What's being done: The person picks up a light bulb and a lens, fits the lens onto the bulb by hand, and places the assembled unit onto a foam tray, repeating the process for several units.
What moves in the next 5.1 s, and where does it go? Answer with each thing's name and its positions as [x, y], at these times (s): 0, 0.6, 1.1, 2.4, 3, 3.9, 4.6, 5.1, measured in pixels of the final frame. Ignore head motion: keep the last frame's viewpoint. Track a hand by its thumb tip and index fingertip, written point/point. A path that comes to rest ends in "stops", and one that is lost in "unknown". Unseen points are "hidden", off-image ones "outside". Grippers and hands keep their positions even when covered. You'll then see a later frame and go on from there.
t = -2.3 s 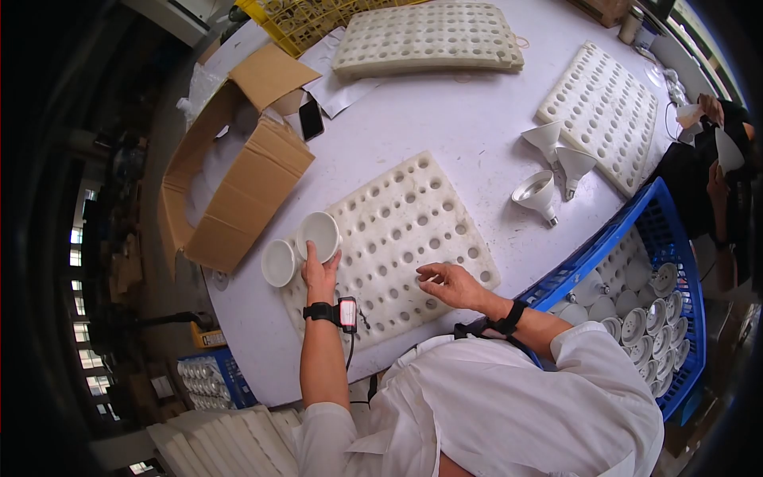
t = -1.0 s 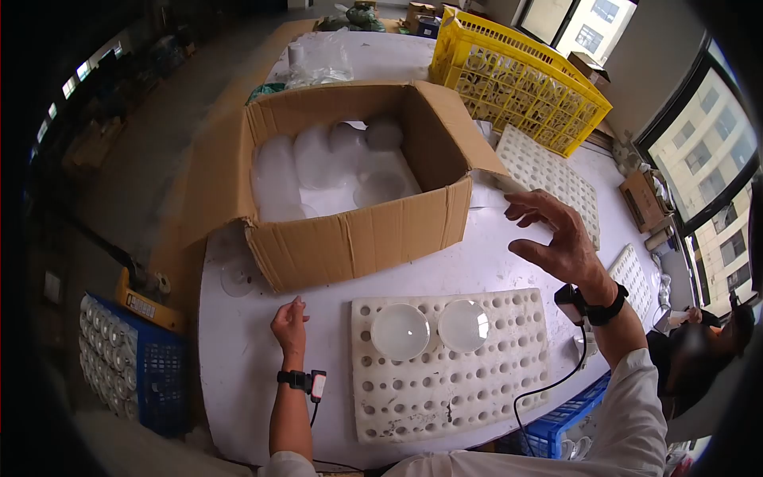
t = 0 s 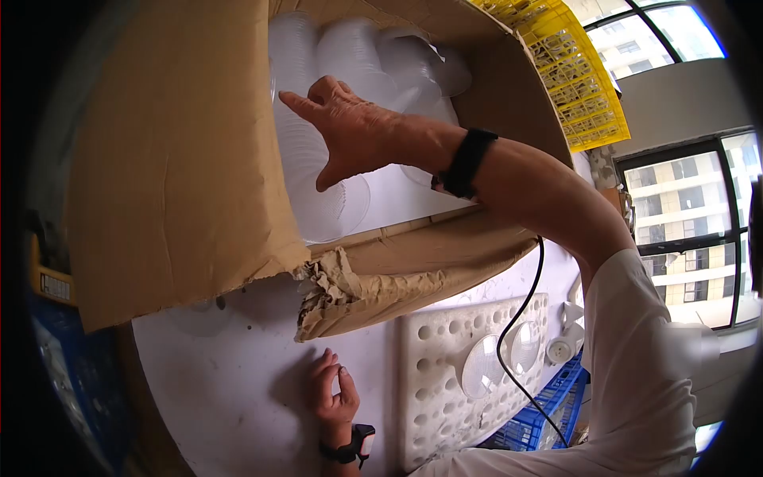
stack of translucent lenses: [324, 194] [336, 211] [677, 221] [525, 248] [521, 238] [534, 256] stops
round translucent lens: hidden hidden hidden hidden hidden [538, 376] [531, 443] [583, 403]
left hand: [337, 368]/[335, 362] [340, 368]/[337, 363] [335, 362]/[334, 356] outside outside [533, 456]/[524, 453] [528, 444]/[517, 445] [569, 407]/[561, 406]
right hand: [327, 184]/[288, 97] [343, 212]/[287, 157] [667, 247]/[692, 153] [519, 256]/[526, 228] [515, 249]/[520, 228] [552, 372]/[546, 368] [521, 454]/[541, 442] [569, 419]/[595, 387]

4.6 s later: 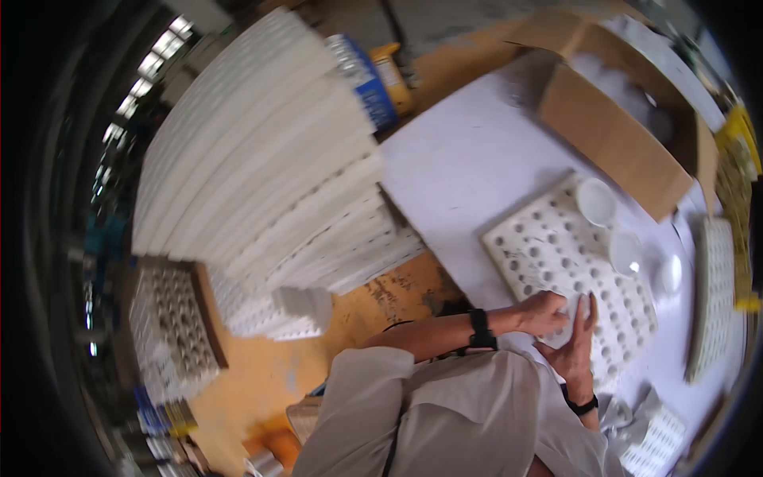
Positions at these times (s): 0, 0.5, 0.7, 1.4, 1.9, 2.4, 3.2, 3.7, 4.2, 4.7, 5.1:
round translucent lens: [565, 322] [610, 417] [598, 462] outside outside [621, 397] [603, 398] [596, 396] [604, 397] [605, 397] [608, 383]
white cone-shaped light bulb: [615, 417] [615, 417] [615, 417] [624, 415] [617, 418] [602, 368] [589, 377] [599, 389] [606, 394] [607, 395] [610, 382]
left hand: [562, 322]/[552, 319] [605, 386]/[598, 386] [603, 419]/[601, 409] [609, 429]/[606, 415] [596, 422]/[605, 420] [586, 370]/[599, 356] [571, 371]/[580, 360] [577, 406]/[605, 369] [581, 416]/[624, 372] [582, 412]/[628, 377] [594, 401]/[625, 364]
right hand: [539, 345]/[582, 295] [585, 417]/[634, 412] [581, 451]/[614, 463] outside [582, 472]/outside [586, 413]/[647, 380] [562, 409]/[627, 383] [565, 401]/[622, 384] [569, 399]/[624, 386] [575, 396]/[624, 388] [575, 389]/[627, 376]

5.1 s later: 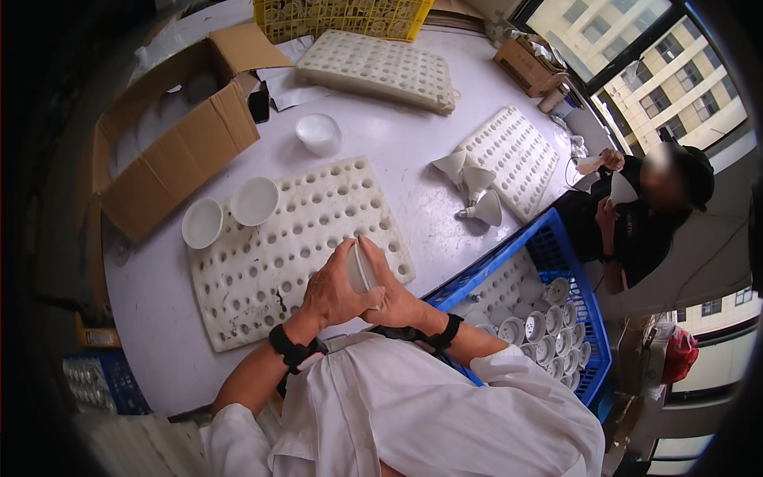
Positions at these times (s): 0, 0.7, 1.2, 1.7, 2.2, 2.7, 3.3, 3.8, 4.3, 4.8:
round translucent lens: [362, 268] [346, 254] [327, 257] [323, 255] [316, 256] [309, 276] [325, 273] [310, 186] [314, 181] [314, 181]
white cone-shaped light bulb: [358, 271] [350, 264] [335, 259] [327, 251] [329, 260] [324, 277] [330, 273] [309, 188] [314, 182] [314, 182]
left hand: [376, 292]/[349, 240] [323, 248]/[346, 248] [320, 257]/[331, 250] [324, 265]/[316, 237] [303, 251]/[324, 249] [300, 247]/[314, 245] [317, 266]/[323, 251] [309, 182]/[298, 181] [305, 189]/[297, 204] [329, 250]/[323, 248]
right hand: [360, 310]/[363, 240] [373, 250]/[369, 241] [343, 276]/[351, 228] [353, 267]/[350, 232] [339, 293]/[342, 227] [348, 283]/[328, 248] [344, 280]/[340, 233] [420, 223]/[427, 203] [497, 201]/[510, 210] [482, 198]/[478, 206]

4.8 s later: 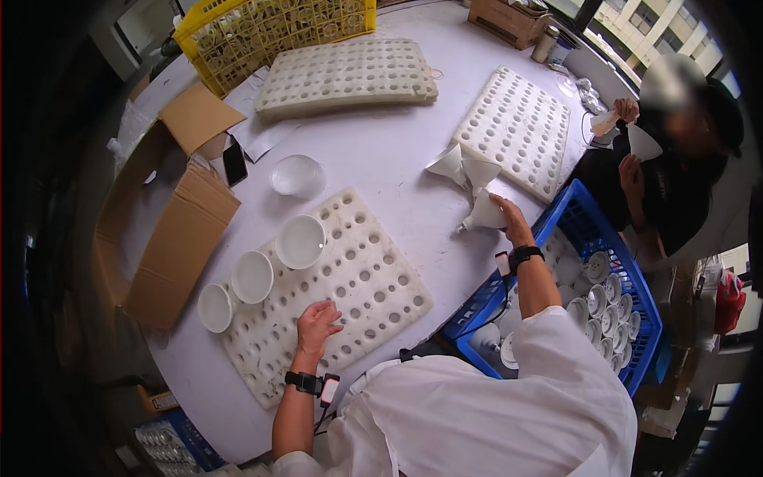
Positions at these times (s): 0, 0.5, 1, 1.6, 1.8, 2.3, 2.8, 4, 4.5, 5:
white cone-shaped light bulb: [484, 211] [326, 303] [292, 350] [287, 343] [269, 308] [279, 317] [293, 332] [328, 332] [331, 340] [332, 346]
round translucent lens: hidden hidden [286, 174] [312, 158] [330, 260] [340, 319] [368, 433] [325, 340] [339, 339] [337, 347]
left hand: [334, 308]/[331, 302] [349, 320]/[337, 305] [315, 360]/[309, 354] [312, 347]/[302, 333] [308, 313]/[297, 292] [321, 329]/[312, 317] [316, 344]/[310, 322] [331, 355]/[314, 336] [349, 369]/[311, 320] [350, 367]/[308, 321]
right hand: [490, 197]/[490, 202] [338, 305]/[322, 247] [301, 193]/[296, 188] [330, 160]/[335, 155] [358, 239]/[360, 241] [357, 346]/[319, 302] [417, 465]/[322, 383] [351, 384]/[304, 314] [358, 370]/[318, 311] [357, 372]/[316, 325]

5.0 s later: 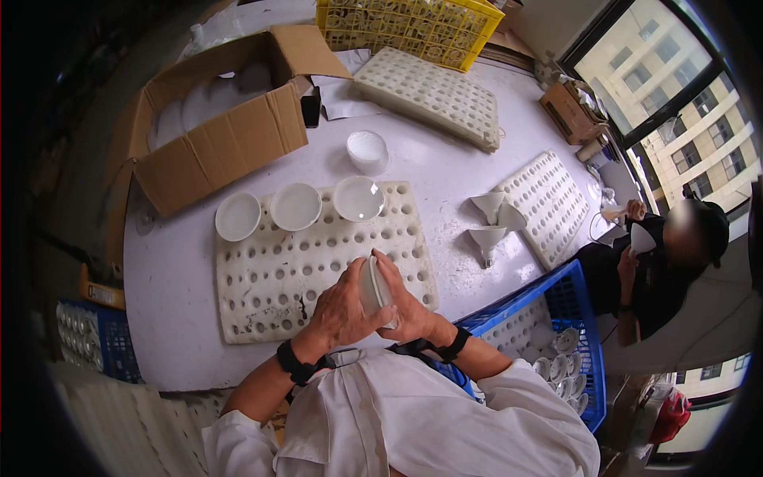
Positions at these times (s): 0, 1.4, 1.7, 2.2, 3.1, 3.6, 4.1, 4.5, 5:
white cone-shaped light bulb: [371, 290] [363, 273] [361, 273] [350, 282] [361, 290] [356, 295] [354, 297] [356, 291] [372, 279]
round translucent lens: [381, 290] [351, 269] [350, 268] [349, 282] [347, 283] [344, 291] [344, 292] [341, 287] [363, 272]
left hand: [391, 310]/[361, 257] [329, 273]/[357, 264] [328, 271]/[356, 263] [345, 289]/[345, 265] [335, 278]/[346, 272] [342, 259]/[350, 260] [347, 265]/[354, 261] [346, 254]/[357, 261] [335, 255]/[344, 259]
right hand: [378, 326]/[379, 260] [365, 305]/[399, 224] [369, 298]/[391, 230] [379, 284]/[374, 261] [359, 321]/[377, 248] [355, 324]/[369, 256] [351, 326]/[367, 257] [355, 322]/[367, 254] [371, 302]/[367, 271]

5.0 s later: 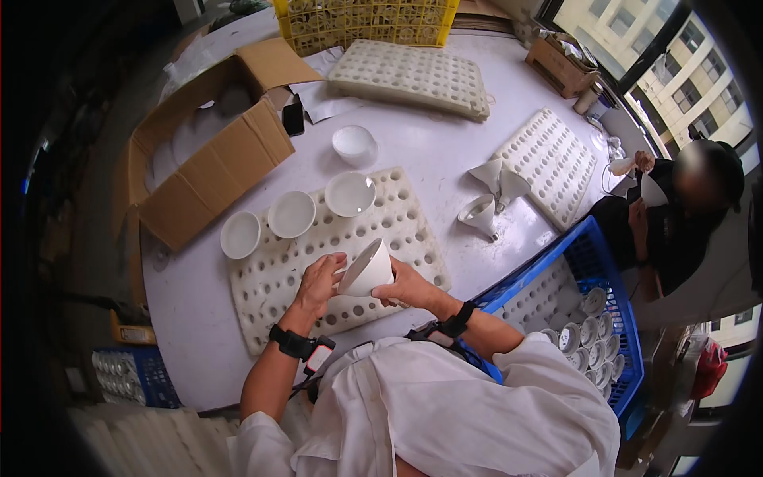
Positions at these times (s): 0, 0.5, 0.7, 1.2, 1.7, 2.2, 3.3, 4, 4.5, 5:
white cone-shaped light bulb: [371, 271] [382, 257] [387, 253] [364, 256] [361, 265] [384, 254] [379, 272] [408, 182] stops
round translucent lens: [360, 266] [375, 245] [380, 241] [353, 252] [348, 263] [380, 242] [377, 272] [409, 182] stops
left hand: [332, 254]/[343, 256] [322, 263]/[330, 271] [324, 261]/[331, 273] [324, 266]/[339, 269] [329, 263]/[352, 263] [319, 253]/[343, 241] [368, 271]/[375, 259] [400, 184]/[391, 183] [381, 223]/[386, 229] [340, 257]/[349, 265]
right hand: [371, 294]/[366, 264] [394, 265]/[371, 267] [404, 253]/[372, 262] [367, 283]/[380, 218] [373, 282]/[368, 235] [404, 274]/[367, 270] [387, 293]/[377, 257] [534, 229]/[546, 210] [534, 222]/[567, 226] [511, 234]/[516, 244]

